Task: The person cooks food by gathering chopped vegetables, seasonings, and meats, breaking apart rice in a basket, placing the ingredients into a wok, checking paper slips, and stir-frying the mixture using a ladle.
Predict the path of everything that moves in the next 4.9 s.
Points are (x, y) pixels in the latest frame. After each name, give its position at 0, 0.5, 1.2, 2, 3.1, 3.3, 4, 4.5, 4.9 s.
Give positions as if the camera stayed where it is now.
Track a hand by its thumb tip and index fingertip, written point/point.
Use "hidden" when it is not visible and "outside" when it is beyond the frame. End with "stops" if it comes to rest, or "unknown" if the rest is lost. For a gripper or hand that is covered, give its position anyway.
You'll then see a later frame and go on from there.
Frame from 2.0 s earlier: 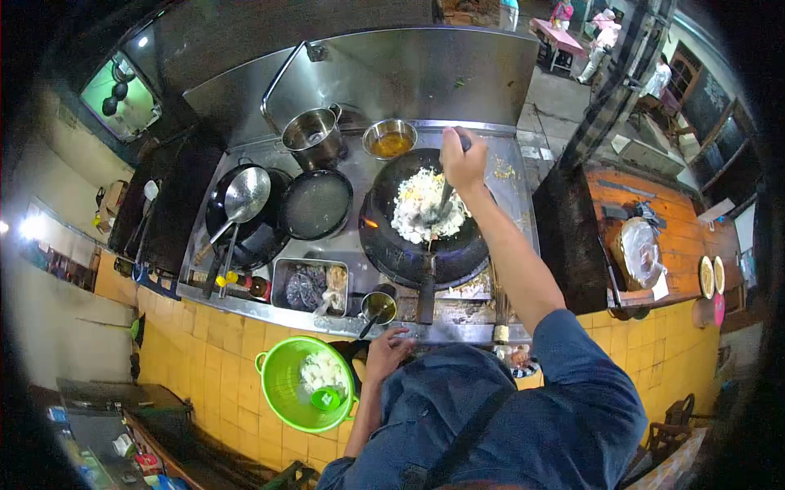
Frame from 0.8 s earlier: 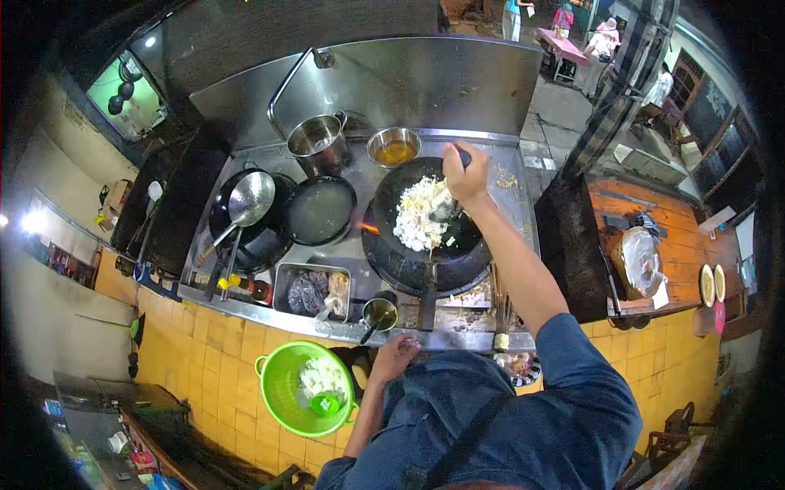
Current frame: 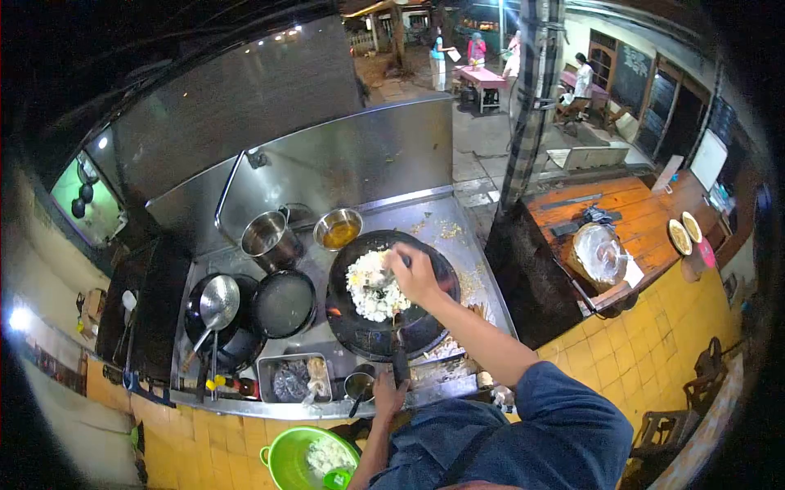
black wok with long handle: (381, 283) (400, 301) (408, 301) (394, 291) (401, 300) (387, 287) (373, 293) (371, 291) (377, 286)
long-handled metal ladle: (385, 272) (430, 317) (432, 320) (417, 305) (441, 300) (410, 282) (422, 298) (411, 297) (406, 288)
left hand: (406, 381)/(389, 373) (418, 357)/(418, 363) (416, 374)/(417, 382) (414, 356)/(414, 362) (420, 374)/(420, 381) (415, 359)/(412, 361) stops
right hand: (392, 259)/(395, 260) (474, 345)/(463, 328) (484, 353)/(472, 337) (443, 342)/(448, 338) (487, 341)/(479, 321) (447, 334)/(452, 324) (467, 344)/(476, 333) (460, 352)/(466, 348) (444, 329)/(455, 324)

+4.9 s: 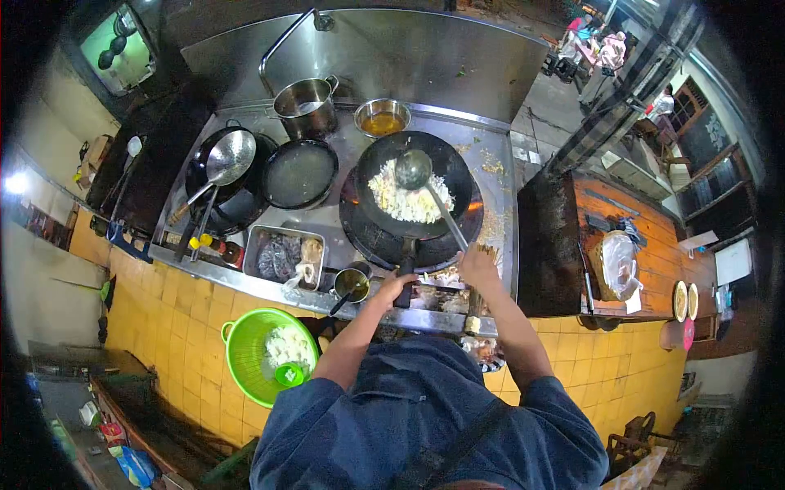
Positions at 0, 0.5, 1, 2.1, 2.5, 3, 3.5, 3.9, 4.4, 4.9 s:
black wok with long handle: (413, 186) (412, 211) (417, 211) (404, 185) stops
long-handled metal ladle: (437, 201) (439, 245) (450, 236) (423, 178) (420, 173) (429, 170) (441, 192) (436, 183) (428, 165) (428, 167)
left hand: (417, 276)/(414, 276) (432, 275)/(432, 282) (425, 291)/(423, 299) (390, 319)/(386, 314) (383, 318)/(378, 315) (391, 316)/(386, 312) (390, 315)/(386, 312) (385, 318)/(381, 314) stops
right hand: (458, 257)/(469, 258) (507, 296)/(502, 276) (500, 294)/(496, 270) (444, 121)/(441, 130) (447, 107)/(442, 121) (455, 119)/(451, 131) (440, 129)/(442, 142) (439, 128)/(442, 144) (449, 125)/(447, 139) (434, 127)/(434, 141)

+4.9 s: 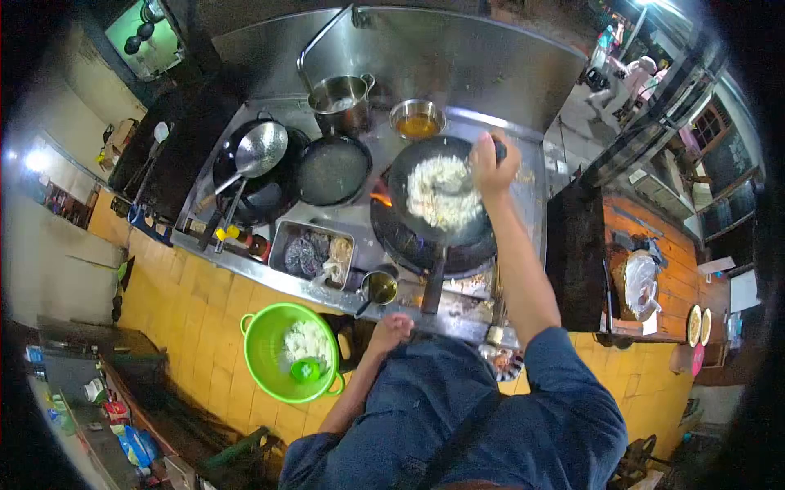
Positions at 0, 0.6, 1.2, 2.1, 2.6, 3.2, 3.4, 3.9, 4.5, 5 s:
black wok with long handle: (443, 192) (448, 194) (450, 223) (458, 197) (469, 222) (481, 225) (500, 230) (480, 205) (486, 226) (479, 227)
long-handled metal ladle: (470, 178) (480, 221) (470, 258) (481, 213) (479, 248) (490, 260) (505, 240) (476, 212) (489, 266) (497, 246)
left hand: (409, 324)/(406, 323) (440, 296)/(435, 295) (456, 296)/(455, 301) (442, 285)/(440, 287) (458, 286)/(456, 293) (448, 295)/(445, 303) (454, 321)/(450, 328) (445, 288)/(442, 289) (453, 294)/(450, 302) (461, 313)/(459, 322)
right hand: (479, 138)/(478, 152) (491, 232)/(491, 219) (536, 318)/(521, 292) (490, 277)/(499, 262) (517, 298)/(518, 282) (520, 315)/(518, 293) (535, 303)/(533, 281) (486, 258)/(492, 258) (537, 322)/(531, 294) (534, 304)/(532, 280)

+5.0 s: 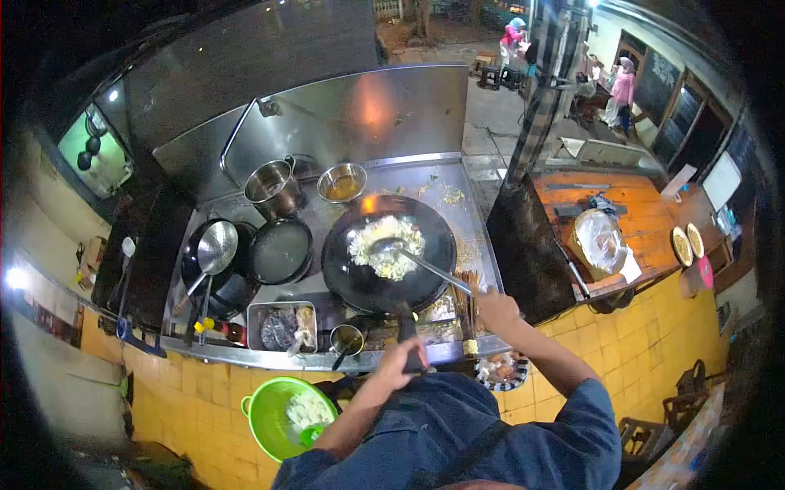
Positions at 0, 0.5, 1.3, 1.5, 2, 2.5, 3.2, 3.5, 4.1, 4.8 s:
black wok with long handle: (389, 255) (379, 240) (375, 242) (373, 263) (383, 261) (379, 243) stops
long-handled metal ladle: (429, 267) (402, 258) (412, 274) (407, 280) (429, 288) (405, 253) (405, 254) (390, 247) (409, 254) (409, 271)
left hand: (416, 336)/(418, 345) (408, 318)/(403, 318) (410, 314)/(411, 317) (412, 305)/(413, 312) (410, 321)/(409, 328) (405, 319)/(402, 323) (405, 318)/(402, 319) (404, 317)/(402, 320) (405, 319)/(401, 320) (408, 313)/(408, 319)
right hand: (485, 304)/(475, 284) (429, 301)/(435, 294) (448, 302)/(457, 301) (481, 307)/(477, 293) (480, 316)/(472, 301) (444, 305)/(448, 298) (439, 301)/(447, 300) (417, 289)/(428, 291) (440, 298)/(452, 298) (443, 300)/(451, 297)

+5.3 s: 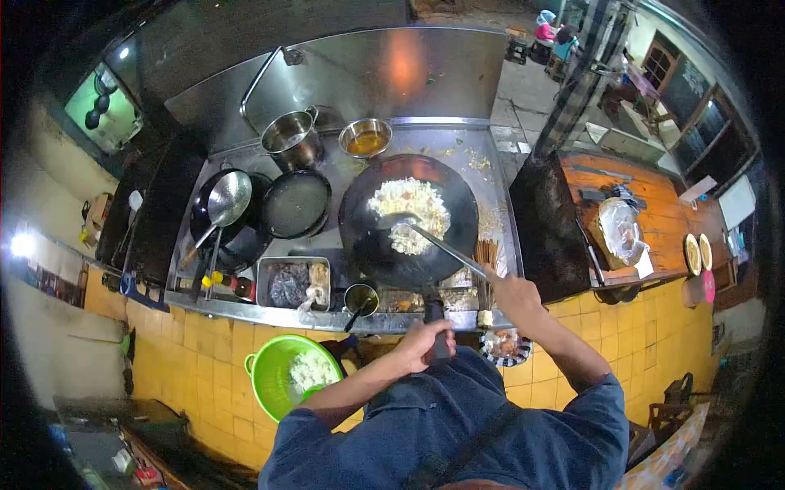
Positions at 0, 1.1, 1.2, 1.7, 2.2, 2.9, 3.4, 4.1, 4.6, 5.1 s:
black wok with long handle: (410, 223) (406, 202) (405, 199) (403, 217) (405, 218) (406, 206) (403, 200) (403, 200) hidden hidden
long-handled metal ladle: (440, 244) (439, 221) (432, 224) (430, 246) (435, 253) (435, 221) (430, 240) (589, 356) outside outside
left hand: (445, 315)/(446, 321) (416, 282)/(414, 285) (417, 281)/(413, 284) (425, 280)/(424, 289) (423, 308)/(420, 318) (416, 283)/(413, 285) (415, 328)/(414, 328) (554, 402)/(549, 405) outside outside
right hand: (502, 289)/(493, 266) (453, 272)/(456, 266) (447, 275)/(450, 270) (485, 295)/(486, 278) (485, 300)/(481, 277) (471, 275)/(470, 254) (443, 288)/(440, 279) (555, 427)/(567, 406) outside outside

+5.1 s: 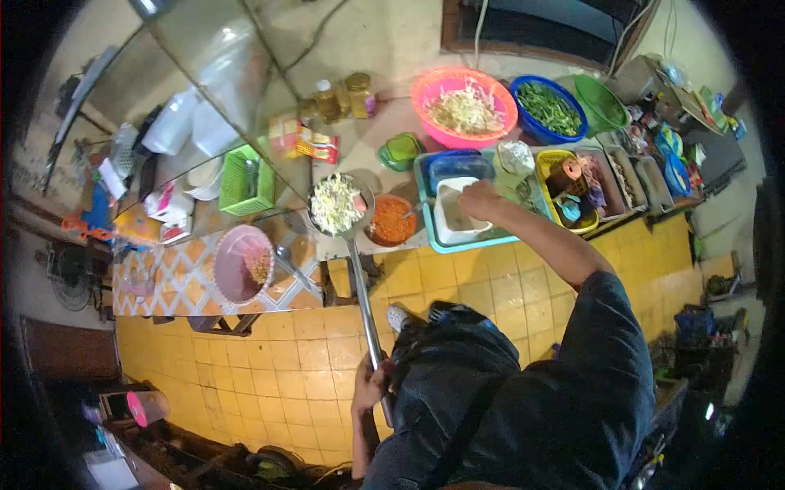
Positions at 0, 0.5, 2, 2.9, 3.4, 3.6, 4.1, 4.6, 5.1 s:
long-handled metal ladle: (359, 281) (377, 240) (406, 235) (404, 231) (403, 231) (402, 233) (402, 234) (408, 234) (402, 231)
small metal seasoning spoon: (467, 214) hidden hidden (459, 214) (470, 211) (470, 206) (469, 201) (444, 145) (469, 166)
left hand: (385, 360)/(386, 361) (390, 319)/(388, 322) (407, 315)/(405, 318) (407, 306)/(405, 310) (408, 305)/(404, 308) (406, 305)/(403, 309) (406, 314)/(405, 312) (407, 321)/(402, 319) (405, 317)/(399, 316)
right hand: (469, 205)/(469, 207) (461, 216)/(462, 217) (464, 211)/(466, 211) (469, 215)/(470, 215) (482, 211)/(482, 213) (484, 205)/(484, 208) (487, 196)/(485, 199) (470, 156)/(465, 150) (492, 174)/(487, 170)

